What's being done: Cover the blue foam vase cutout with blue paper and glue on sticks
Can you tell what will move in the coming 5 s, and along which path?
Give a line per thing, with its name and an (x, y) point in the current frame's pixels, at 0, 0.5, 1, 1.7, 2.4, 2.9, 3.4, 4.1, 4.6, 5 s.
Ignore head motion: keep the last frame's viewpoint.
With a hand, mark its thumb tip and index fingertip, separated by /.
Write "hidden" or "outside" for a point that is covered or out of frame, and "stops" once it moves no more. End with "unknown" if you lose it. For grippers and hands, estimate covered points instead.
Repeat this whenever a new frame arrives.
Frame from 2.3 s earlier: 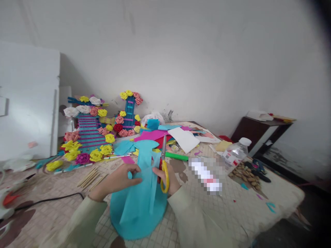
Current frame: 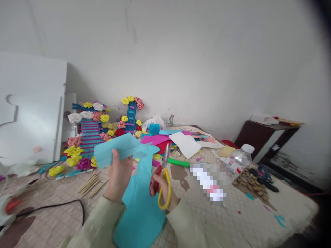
yellow-handled scissors: (164, 175) (145, 187) (148, 185) (151, 181) stops
folded blue paper piece: (118, 149) (119, 152) (128, 153) (132, 153) stops
left hand: (115, 148)/(120, 140) (118, 147)/(127, 139) (130, 148)/(134, 143) (134, 149)/(137, 142) (137, 150)/(139, 143) (134, 149)/(139, 144) stops
right hand: (153, 174)/(153, 179) (133, 202)/(138, 196) unknown

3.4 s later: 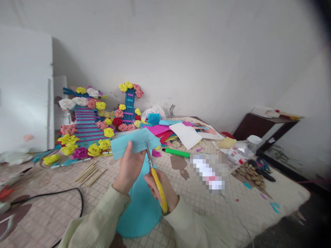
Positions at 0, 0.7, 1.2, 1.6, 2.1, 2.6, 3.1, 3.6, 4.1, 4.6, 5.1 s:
folded blue paper piece: (132, 143) (132, 142) (132, 142) (132, 142) (136, 144) stops
left hand: (131, 139)/(136, 132) (131, 139)/(137, 132) (129, 138)/(139, 132) (131, 139)/(139, 132) (134, 141)/(144, 134) (135, 140)/(144, 134) (135, 140)/(143, 134) (140, 142)/(146, 137) (139, 143)/(146, 140) (138, 142)/(142, 139) (138, 142)/(143, 139)

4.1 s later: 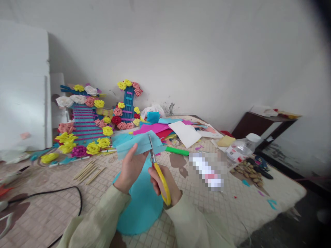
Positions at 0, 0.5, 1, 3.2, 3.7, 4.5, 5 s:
yellow-handled scissors: (156, 165) (155, 164) (155, 165) (151, 171) (150, 171) (152, 168) (153, 167)
folded blue paper piece: (137, 143) (136, 144) (136, 143) hidden (123, 144) (127, 144) (130, 145)
right hand: (145, 169)/(153, 176) (145, 169)/(153, 177) (144, 168)/(153, 177) (141, 178)/(152, 184) (141, 178)/(151, 184) (143, 172)/(150, 183) (144, 171)/(150, 181)

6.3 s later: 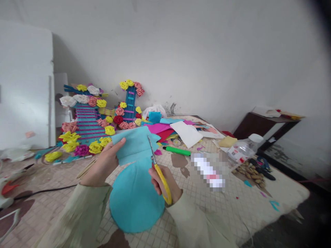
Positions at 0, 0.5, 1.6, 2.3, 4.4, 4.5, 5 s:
folded blue paper piece: (133, 145) (132, 145) (132, 145) (136, 148) (128, 150) stops
left hand: (129, 138)/(132, 137) (128, 137)/(132, 135) (128, 137)/(132, 135) (132, 142)/(134, 141) (120, 137)/(124, 137) (121, 138)/(124, 135) (124, 140)/(128, 136)
right hand: (146, 169)/(155, 178) (146, 169)/(154, 178) (146, 170)/(153, 180) (148, 167)/(154, 178) (143, 177)/(152, 182) (143, 176)/(152, 181) (145, 174)/(154, 182)

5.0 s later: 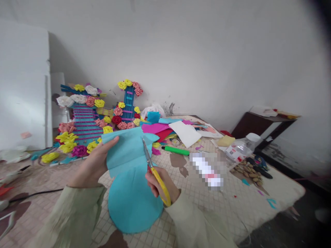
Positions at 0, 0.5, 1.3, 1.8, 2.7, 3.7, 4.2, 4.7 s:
folded blue paper piece: (126, 151) (130, 149) (132, 148) (131, 149) (129, 149) stops
left hand: (122, 140)/(126, 136) (128, 141)/(129, 137) (133, 143)/(134, 138) (124, 139)/(130, 135) (124, 137)/(127, 135) unknown

